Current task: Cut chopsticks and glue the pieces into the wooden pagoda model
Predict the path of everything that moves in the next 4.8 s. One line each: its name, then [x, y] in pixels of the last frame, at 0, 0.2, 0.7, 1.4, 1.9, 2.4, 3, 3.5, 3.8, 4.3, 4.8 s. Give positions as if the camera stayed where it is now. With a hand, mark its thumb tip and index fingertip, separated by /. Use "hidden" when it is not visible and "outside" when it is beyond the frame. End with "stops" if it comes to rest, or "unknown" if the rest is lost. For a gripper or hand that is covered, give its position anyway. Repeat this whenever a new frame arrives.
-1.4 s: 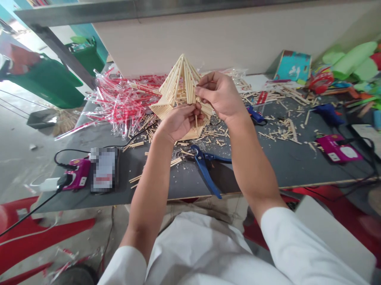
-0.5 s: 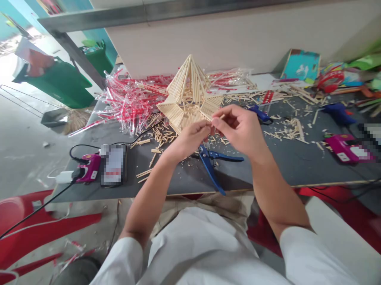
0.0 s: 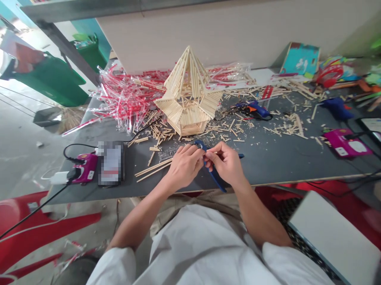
blue cutting pliers: [213, 168] [213, 168] [213, 168] [213, 168] [213, 168] [208, 159] [216, 155] [204, 159] [203, 159] stops
wooden chopstick piece: [205, 157] [204, 154] [201, 156] [199, 160] [198, 161] [198, 161] [196, 152] [193, 149] stops
left hand: [203, 156]/[202, 162] [202, 155]/[203, 160] [199, 157]/[200, 164] [197, 160]/[198, 164] [182, 166]/[191, 166] [183, 165]/[191, 164] [184, 160]/[190, 155] [188, 154]/[191, 150] stops
right hand: [206, 153]/[210, 155] [205, 153]/[209, 155] [202, 156]/[207, 157] [202, 160]/[206, 161] [209, 172]/[215, 151] [211, 173]/[219, 149] [228, 165]/[220, 165] [214, 172]/[207, 160] stops

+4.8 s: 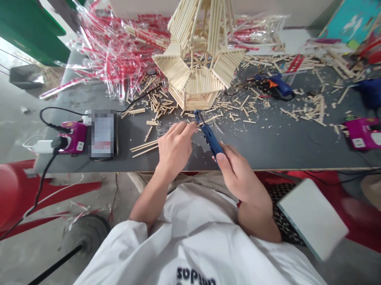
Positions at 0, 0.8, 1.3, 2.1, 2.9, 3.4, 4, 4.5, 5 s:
blue cutting pliers: [210, 137] [208, 142] [215, 152] [249, 131] [241, 133] stops
blue hot glue gun with orange trigger: [279, 85] [279, 85] [279, 85] [279, 85] [274, 82] [292, 48] outside outside outside
wooden chopstick piece: [198, 126] [194, 132] [196, 144] hidden hidden hidden [161, 15] [174, 24] [168, 30]
left hand: [191, 130]/[197, 128] [188, 138]/[192, 135] [193, 149]/[193, 149] [213, 146]/[212, 143] [204, 102]/[227, 92] [184, 21]/outside [171, 42]/[174, 5] [178, 51]/[182, 14] [176, 52]/[174, 22]
right hand: [218, 154]/[211, 140] [213, 152]/[219, 166] [223, 159]/[234, 174] [250, 143]/[255, 151] [257, 100]/[269, 92] unknown

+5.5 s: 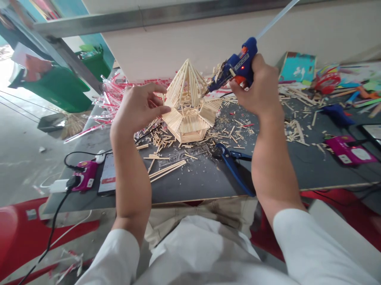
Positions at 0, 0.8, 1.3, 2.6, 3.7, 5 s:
blue hot glue gun with orange trigger: [238, 67] [234, 67] [235, 68] [254, 49] hidden hidden
wooden chopstick piece: [163, 99] [165, 99] [165, 98] [160, 90] [180, 106] [192, 102]
left hand: [172, 110]/[167, 94] [172, 109]/[168, 94] [172, 109]/[168, 95] [172, 101]/[167, 82] [190, 119]/[182, 97] [199, 113]/[197, 97]
right hand: [231, 84]/[238, 68] [231, 82]/[232, 63] [231, 82]/[233, 64] [237, 71]/[248, 53] [209, 110]/[206, 101] [192, 107]/[191, 107]

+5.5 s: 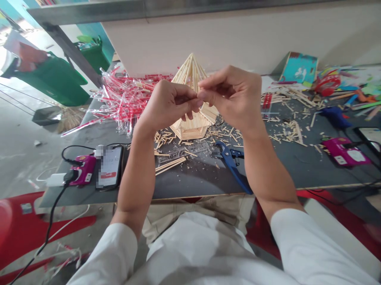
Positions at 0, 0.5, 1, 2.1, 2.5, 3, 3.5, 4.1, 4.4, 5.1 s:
wooden chopstick piece: [198, 95] [201, 106] [204, 115] [199, 95] [201, 92] [201, 91] [200, 94] stops
left hand: [204, 103]/[200, 108] [202, 112]/[198, 114] [200, 115]/[195, 117] [200, 100]/[197, 100] [193, 94]/[192, 91] [193, 99]/[194, 98] [193, 99]/[194, 98] [193, 99]/[195, 98] stops
right hand: [201, 94]/[202, 89] [200, 100]/[209, 97] [202, 99]/[210, 98] [198, 106]/[199, 90] [200, 104]/[200, 90] [201, 103]/[198, 88] [201, 104]/[199, 93] [200, 107]/[202, 91] stops

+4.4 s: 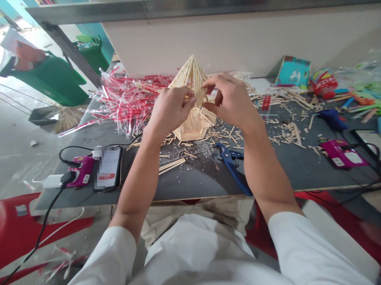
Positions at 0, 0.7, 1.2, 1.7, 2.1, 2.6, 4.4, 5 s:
left hand: [193, 100]/[195, 100] [190, 100]/[194, 102] [190, 100]/[194, 102] [170, 86]/[173, 90] [137, 74]/[140, 85] [170, 121]/[169, 107] unknown
right hand: [199, 108]/[201, 91] [198, 107]/[201, 92] [198, 94]/[203, 87] [229, 72]/[230, 83] [240, 63]/[238, 69] [196, 88]/[201, 80] [177, 161]/[176, 162] [167, 156]/[168, 155]

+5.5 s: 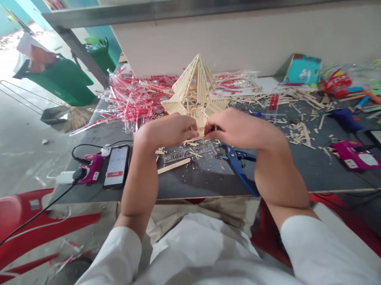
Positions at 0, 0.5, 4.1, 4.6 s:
wooden chopstick piece: [201, 130] [218, 105] [183, 115] [201, 126]
left hand: [197, 133]/[194, 137] [213, 113]/[213, 121] [190, 97]/[189, 109] [205, 110]/[205, 119]
right hand: [208, 136]/[207, 140] [219, 100]/[221, 102] unknown

